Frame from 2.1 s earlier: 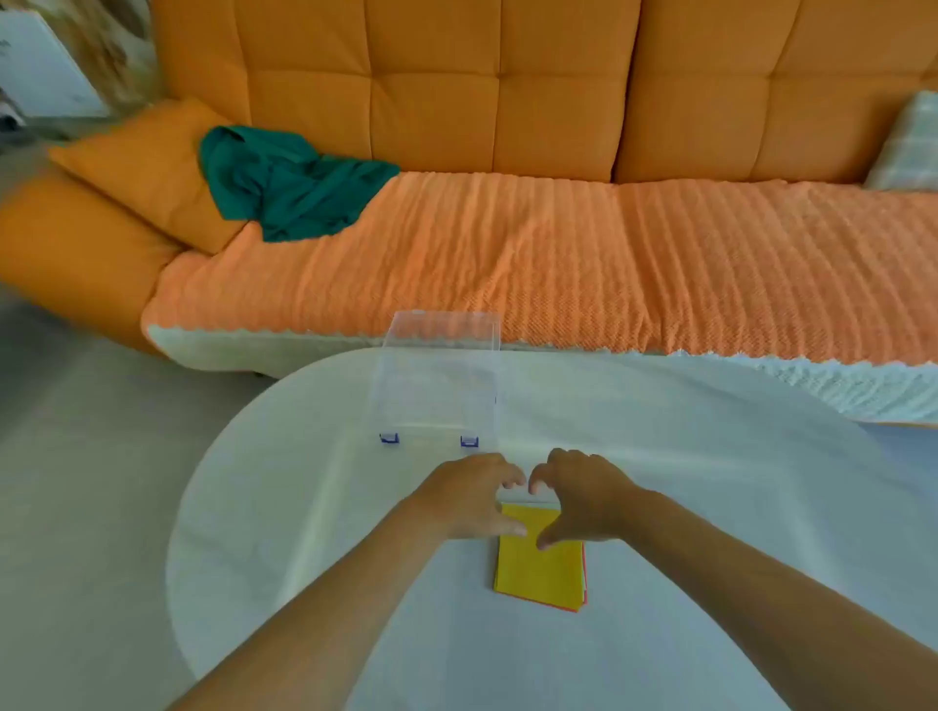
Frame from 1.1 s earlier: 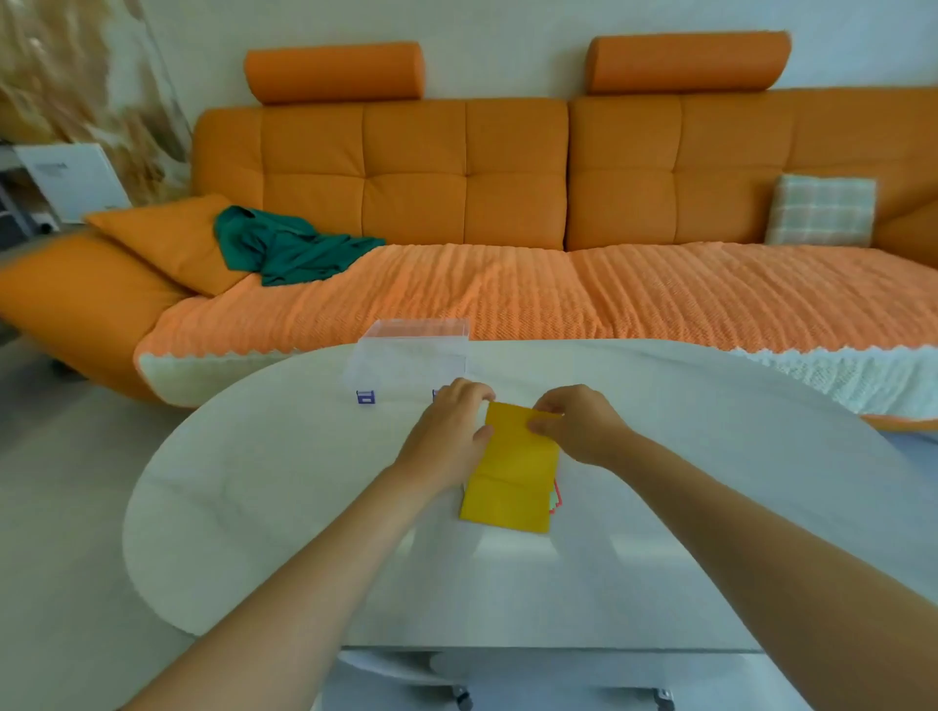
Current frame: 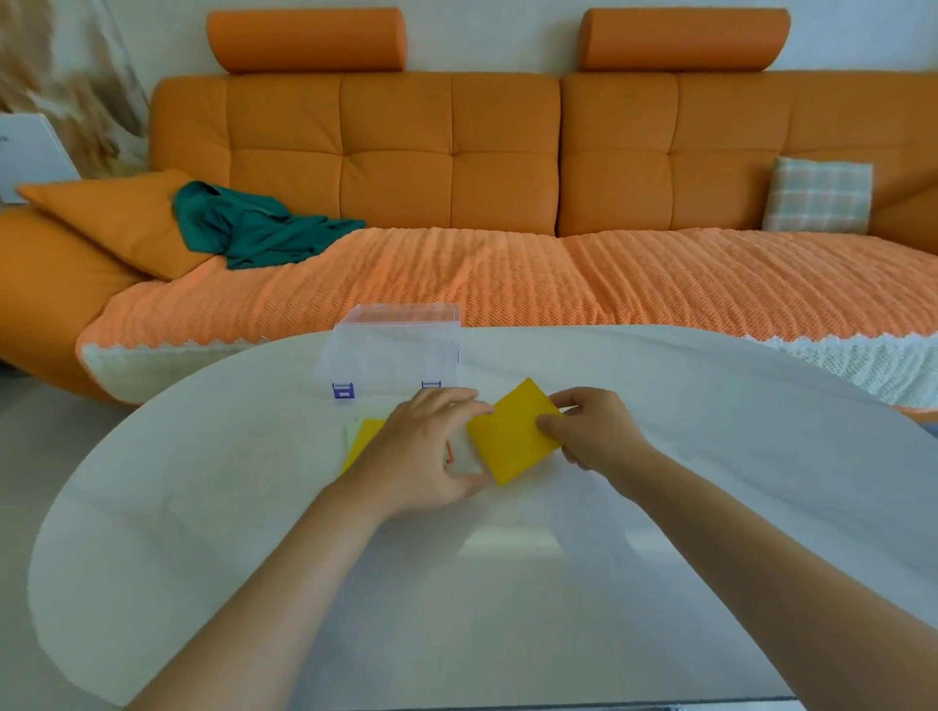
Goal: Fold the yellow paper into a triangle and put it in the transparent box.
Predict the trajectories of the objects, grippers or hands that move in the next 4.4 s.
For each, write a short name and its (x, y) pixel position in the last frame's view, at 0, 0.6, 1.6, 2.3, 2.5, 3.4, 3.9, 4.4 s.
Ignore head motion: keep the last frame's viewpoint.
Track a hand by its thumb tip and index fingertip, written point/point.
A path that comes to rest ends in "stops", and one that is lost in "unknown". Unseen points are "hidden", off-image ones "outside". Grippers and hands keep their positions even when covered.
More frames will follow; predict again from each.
yellow paper sheet: (514, 431) (541, 457) (511, 446) (516, 452) (521, 463) (517, 473) stops
left hand: (490, 477)/(492, 407) (536, 475)/(540, 471) (500, 426)/(502, 402) (504, 428)/(508, 410) (508, 432)/(510, 418) (515, 471)/(526, 470) (517, 513)/(521, 503) (526, 527)/(526, 510)
right hand: (543, 416)/(542, 407) (540, 447)/(524, 434) (529, 428)/(507, 427) (529, 423)/(506, 425) (529, 433)/(518, 442) (516, 441)/(514, 433) (530, 453)/(528, 474) (545, 492)/(535, 495)

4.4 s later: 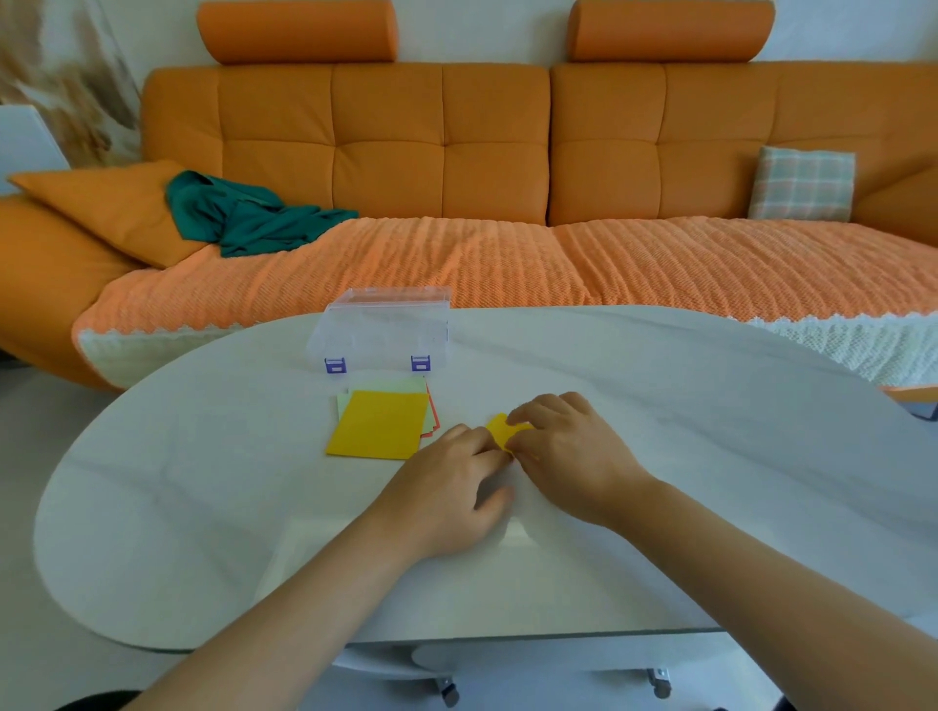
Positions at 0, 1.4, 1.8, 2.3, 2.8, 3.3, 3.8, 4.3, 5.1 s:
yellow paper sheet: (504, 432) (487, 434) (502, 438) (506, 438) (498, 426) (495, 445) (468, 424) (491, 446) (514, 439)
left hand: (508, 482)/(509, 470) (495, 474)/(496, 453) (527, 491)/(513, 450) (507, 466)/(511, 448) (500, 452)/(496, 429) (494, 427)/(499, 434) (451, 405)/(454, 417) (487, 413)/(492, 429) (440, 428)/(501, 414)
right hand: (527, 455)/(518, 457) (521, 475)/(505, 469) (548, 450)/(528, 439) (554, 448)/(544, 432) (523, 429)/(525, 438) (507, 421)/(501, 430) (560, 391)/(553, 402) (500, 408)/(498, 415) (524, 402)/(514, 387)

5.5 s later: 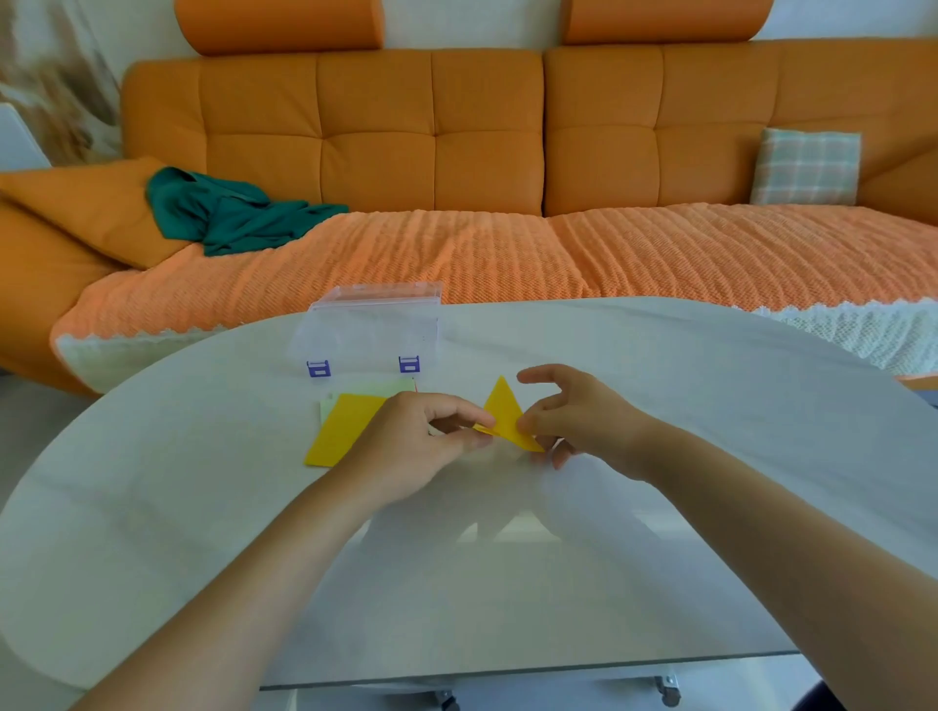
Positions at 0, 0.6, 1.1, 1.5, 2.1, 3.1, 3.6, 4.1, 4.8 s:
yellow paper sheet: (506, 416) (486, 405) (501, 423) (513, 437) (518, 441) (505, 463) (513, 468) (533, 462) (534, 458)
left hand: (490, 435)/(498, 423) (486, 412)/(491, 400) (490, 416)/(483, 375) (491, 425)/(491, 406) (485, 421)/(494, 411) (479, 441)/(478, 417) (509, 460)/(491, 474) (510, 469)/(527, 466) (529, 500)/(538, 478)
right hand: (520, 428)/(517, 387) (504, 419)/(503, 389) (514, 413)/(511, 421) (509, 417)/(508, 425) (506, 417)/(509, 425) (499, 447)/(515, 448) (498, 446)/(514, 434) (545, 479)/(527, 481) (557, 458)/(537, 455)

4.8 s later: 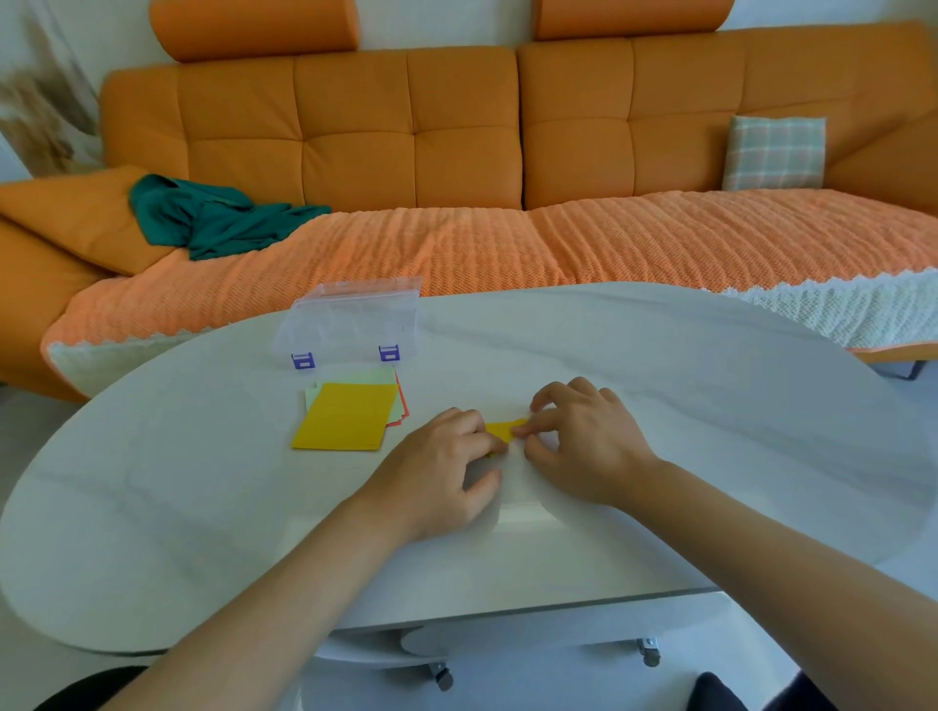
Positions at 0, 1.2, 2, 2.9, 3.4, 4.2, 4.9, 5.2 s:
yellow paper sheet: (504, 431) (501, 439) (494, 437) (475, 424) (458, 416) (453, 406) (472, 411) (486, 384)
left hand: (498, 467)/(508, 449) (508, 461)/(519, 431) (492, 462)/(490, 445) (467, 391)/(476, 401) (449, 388)/(451, 400) (444, 381)/(453, 392) (452, 389)/(462, 400) (431, 398)/(436, 412)
right hand: (525, 430)/(509, 429) (515, 419)/(526, 417) (506, 422)/(512, 413) (486, 396)/(486, 408) (497, 396)/(494, 406) (477, 384)/(476, 397) (466, 381)/(467, 390) (488, 349)/(487, 360)

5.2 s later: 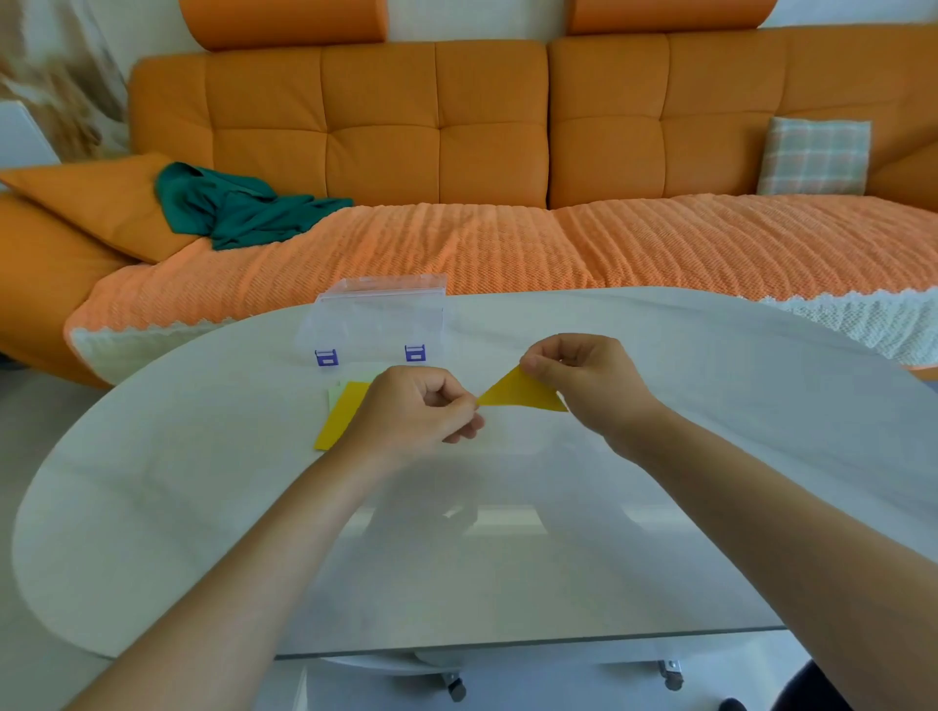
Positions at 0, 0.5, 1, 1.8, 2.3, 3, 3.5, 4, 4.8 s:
yellow paper sheet: (520, 391) (483, 382) (424, 302) (374, 317) (376, 324) stops
yellow paper sheet: (346, 413) (346, 413) (346, 413) (346, 413) (346, 413) (346, 413) (358, 418) (369, 419) (539, 433)
left hand: (463, 405)/(468, 420) (460, 379)/(464, 391) (350, 348)/(355, 319) (355, 345)/(355, 338) (358, 342)/(346, 326) (341, 380)/(348, 372) (358, 435)/(359, 399) (378, 394)/(391, 392) (516, 451)/(520, 450)
right hand: (526, 355)/(524, 367) (487, 374)/(490, 375) (441, 303)/(444, 303) (389, 309)/(398, 312) (387, 305)/(386, 316) (369, 361)/(358, 361) (379, 444)/(372, 427) (396, 397)/(401, 394) (533, 406)/(529, 385)

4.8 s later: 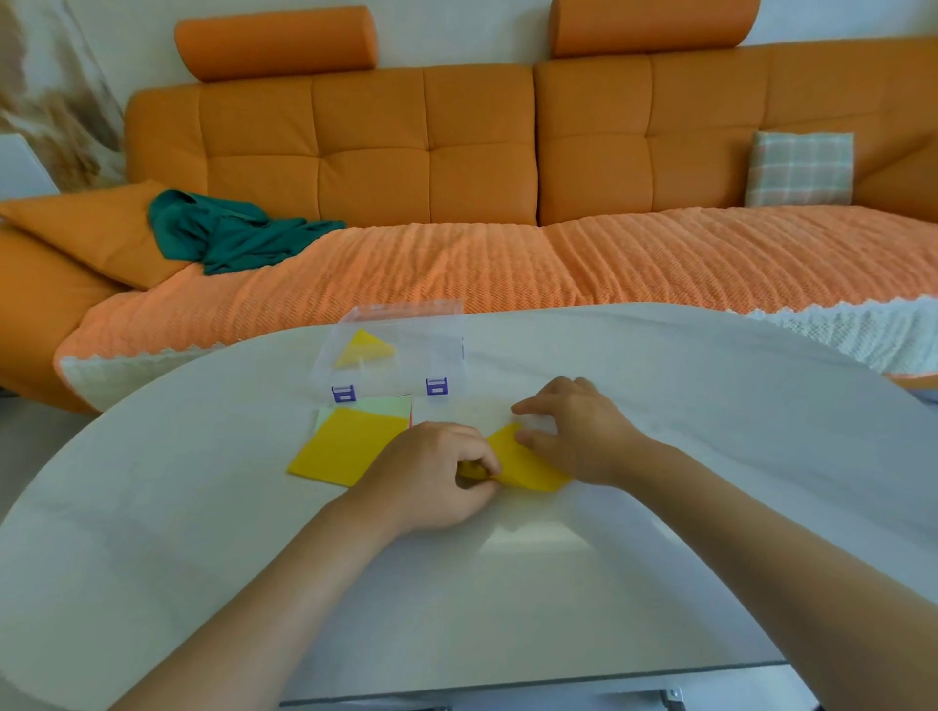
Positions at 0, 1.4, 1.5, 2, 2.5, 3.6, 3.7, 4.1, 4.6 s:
yellow paper sheet: (519, 459) (476, 433) (475, 432) (475, 434) (489, 451) (493, 474) (496, 474) (494, 473) (492, 467)
left hand: (496, 479)/(500, 477) (464, 422)/(470, 396) (463, 420)/(467, 392) (459, 415)/(464, 390) (472, 426)/(478, 404) (481, 481)/(497, 474) (481, 490)/(498, 484) (482, 523)/(481, 521) (482, 530)/(491, 507)
right hand: (515, 430)/(512, 409) (483, 419)/(474, 427) (485, 416)/(469, 421) (487, 404)/(461, 405) (487, 418)/(483, 429) (498, 441)/(502, 463) (505, 443)/(508, 468) (507, 449)/(503, 468) (517, 513)/(512, 513)

